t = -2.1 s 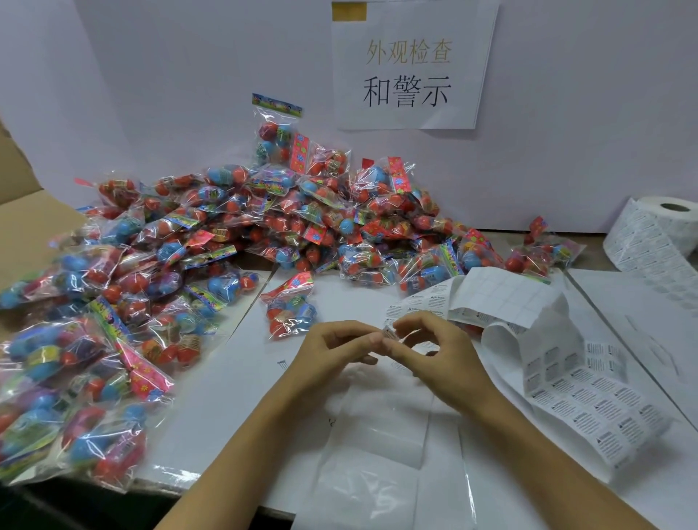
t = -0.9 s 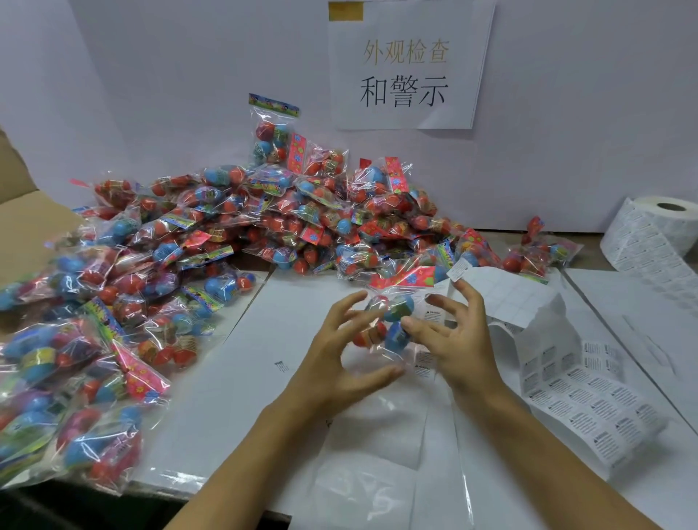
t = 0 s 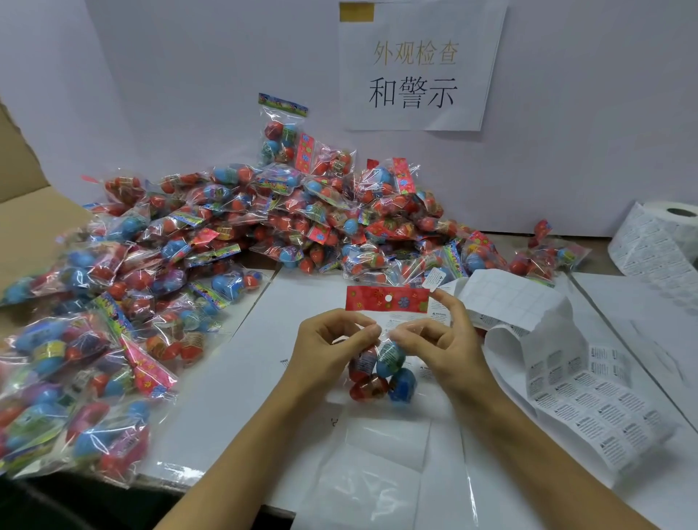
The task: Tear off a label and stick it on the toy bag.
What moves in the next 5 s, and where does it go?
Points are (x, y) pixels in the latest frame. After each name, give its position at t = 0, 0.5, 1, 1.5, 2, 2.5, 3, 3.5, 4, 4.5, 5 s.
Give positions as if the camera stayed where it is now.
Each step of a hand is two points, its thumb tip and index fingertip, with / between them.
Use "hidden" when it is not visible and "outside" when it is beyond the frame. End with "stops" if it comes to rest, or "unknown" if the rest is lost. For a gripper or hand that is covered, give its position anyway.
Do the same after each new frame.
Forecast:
toy egg bag with red header: (383, 350) (392, 345) (390, 324) (363, 305) (371, 312) (374, 315) (362, 302) (358, 298) (361, 300) (358, 299) (409, 304)
small white label: (434, 280) (450, 288) (453, 282) (396, 330) (392, 348) (394, 351) (387, 338) (383, 332) (384, 339) (381, 337) hidden
left hand: (378, 327)/(377, 325) (379, 318)/(376, 319) (394, 354)/(390, 325) (381, 340)/(369, 306) (376, 334)/(375, 309) (390, 353)/(377, 313) (384, 338)/(369, 304) (382, 332)/(365, 300) (384, 332)/(370, 304) (380, 328)/(367, 299) (384, 337)/(397, 309)
right hand: (389, 331)/(426, 287) (395, 327)/(430, 285) (424, 301)/(442, 289) (396, 335)/(405, 344) (391, 348)/(404, 355) (393, 357)/(404, 360) (390, 336)/(397, 340) (404, 318)/(405, 331) (391, 329)/(393, 344) (394, 335)/(390, 338) (420, 307)/(394, 306)

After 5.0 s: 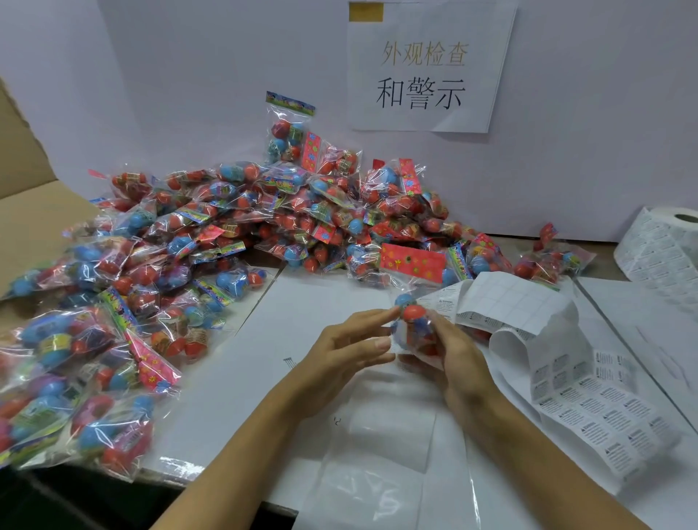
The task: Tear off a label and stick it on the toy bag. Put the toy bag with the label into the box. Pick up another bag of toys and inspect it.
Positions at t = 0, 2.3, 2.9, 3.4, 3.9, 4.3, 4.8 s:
toy egg bag with blue-green header: (233, 284) (233, 284) (233, 284) (249, 276) (391, 315) (395, 300) (393, 339)
left hand: (389, 337)/(402, 309) (402, 345)/(401, 341) (343, 316)/(340, 316) (251, 297)/(264, 284) (368, 328)/(377, 303) (355, 294)/(348, 285) (395, 322)/(388, 334)
right hand: (425, 308)/(399, 306) (418, 347)/(414, 349) (367, 330)/(361, 331) (362, 331)/(358, 332) (423, 281)/(432, 277) (403, 307)/(397, 305) (407, 323)/(397, 331)

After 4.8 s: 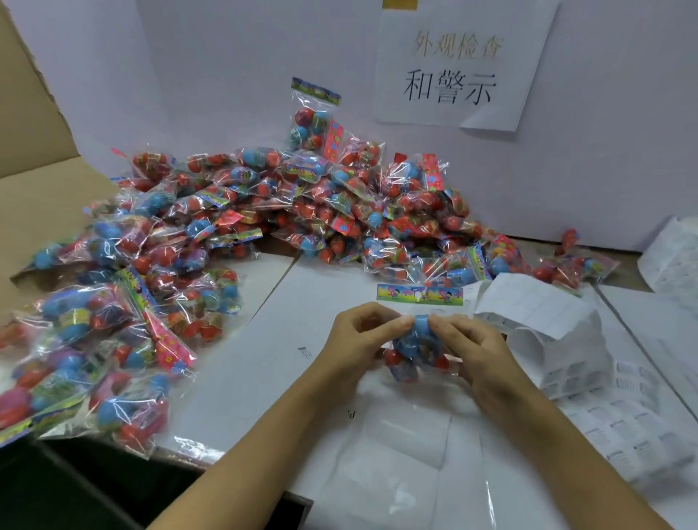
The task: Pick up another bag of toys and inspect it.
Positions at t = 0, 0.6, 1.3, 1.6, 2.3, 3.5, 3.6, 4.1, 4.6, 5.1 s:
toy egg bag with blue-green header: (417, 334) (425, 345) (429, 332) (425, 316) (418, 312) (422, 296) (423, 296) (422, 297) (416, 299) (401, 312)
left hand: (416, 317)/(407, 330) (419, 317)/(418, 333) (412, 304)/(423, 315) (412, 309)/(416, 308) (406, 303)/(410, 302) (397, 316)/(391, 291) (397, 315)/(392, 291) (396, 314)/(392, 290) (396, 297)/(403, 294) (379, 283)/(403, 292)
right hand: (429, 320)/(416, 327) (427, 323)/(420, 332) (440, 306)/(425, 324) (446, 307)/(429, 306) (441, 309)/(433, 304) (444, 319)/(431, 311) (444, 319)/(431, 311) (445, 318)/(431, 312) (446, 312)/(424, 309) (428, 329)/(422, 303)

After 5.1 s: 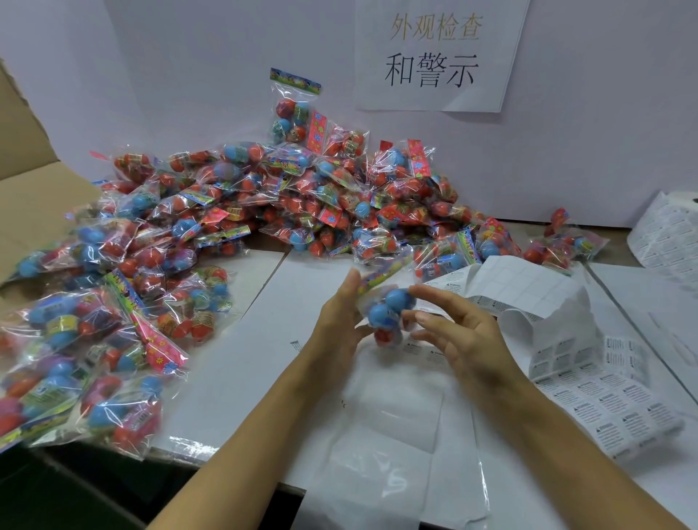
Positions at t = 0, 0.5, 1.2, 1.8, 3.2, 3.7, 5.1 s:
toy egg bag with blue-green header: (388, 301) (399, 322) (404, 315) (413, 287) (423, 272) (423, 272) (412, 263)
left hand: (366, 273)/(392, 281) (397, 306)/(396, 307) (400, 305)/(400, 303) (414, 322)/(415, 313) (383, 307)/(388, 301) (375, 303)/(385, 298) (380, 301)/(379, 298)
right hand: (418, 316)/(410, 290) (417, 303)/(406, 309) (426, 297)/(411, 303) (406, 319)/(412, 346) (427, 322)/(412, 326) (428, 321)/(410, 325) (424, 298)/(423, 313)

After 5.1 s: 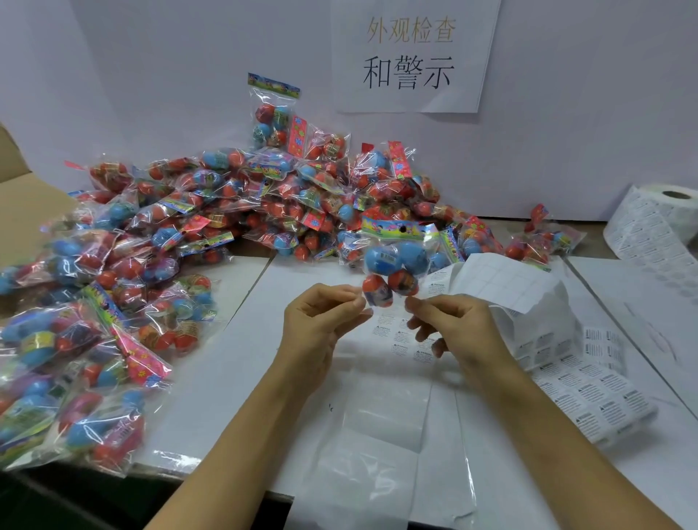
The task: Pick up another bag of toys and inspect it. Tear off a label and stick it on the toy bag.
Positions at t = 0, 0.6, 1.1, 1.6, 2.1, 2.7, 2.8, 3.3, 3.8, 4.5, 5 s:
toy egg bag with blue-green header: (394, 264) (389, 279) (386, 273) (383, 275) (388, 265) (317, 294) (310, 294) (297, 299) stops
left hand: (364, 303)/(362, 300) (397, 331)/(398, 319) (383, 307)/(381, 306) (373, 304)/(384, 315) (358, 292)/(382, 298) (310, 292)/(320, 315) (303, 295)/(300, 316) (405, 357)/(368, 340) (387, 352)/(370, 312) (393, 348)/(396, 335) (397, 344)/(392, 316)
right hand: (407, 298)/(407, 313) (393, 308)/(391, 296) (405, 308)/(391, 288) (407, 303)/(407, 322) (416, 294)/(405, 305) (441, 281)/(412, 304) (442, 281)/(413, 303) (435, 287)/(415, 306) (416, 309)/(408, 312) (390, 335)/(389, 337) (410, 331)/(408, 337)

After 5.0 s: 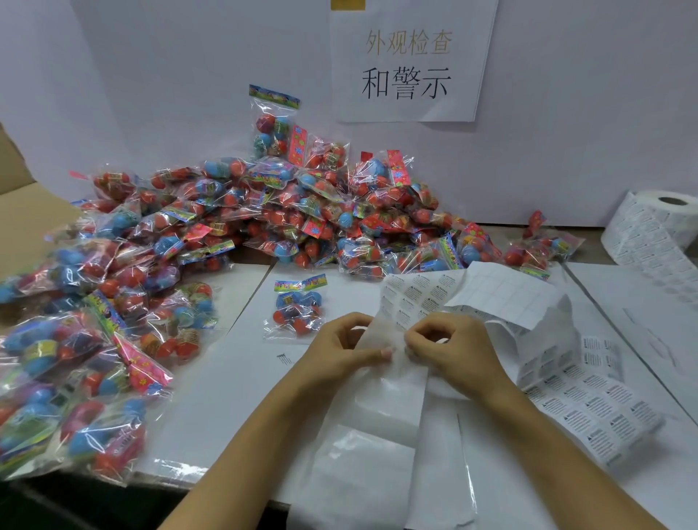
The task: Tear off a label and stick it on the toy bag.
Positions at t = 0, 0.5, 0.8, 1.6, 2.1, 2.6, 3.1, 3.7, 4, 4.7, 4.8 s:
toy egg bag with blue-green header: (298, 307) (298, 307) (298, 307) (298, 307) (312, 306) (397, 316) (382, 332) (384, 337) (384, 341) (392, 321) (382, 311)
small white label: (411, 348) (395, 324) (391, 318) (409, 313) (430, 258) (468, 259) (445, 264) (454, 262) (461, 259) (477, 258) (459, 260)
left hand: (397, 351)/(392, 323) (403, 331)/(406, 333) (384, 323)/(394, 324) (377, 318)/(375, 311) (326, 315)/(325, 301) (407, 345)/(399, 301) (379, 312)/(379, 327) (381, 326)/(377, 329) (375, 329)/(362, 308) (399, 347)/(392, 318) (390, 336)/(383, 310)
right hand: (410, 337)/(407, 344) (402, 324)/(402, 329) (388, 332)/(397, 315) (402, 322)/(405, 326) (400, 318)/(424, 266) (407, 312)/(456, 263) (401, 322)/(435, 271) (396, 326)/(442, 264) (398, 322)/(450, 265) (417, 300)/(461, 264) (427, 294)/(449, 272)

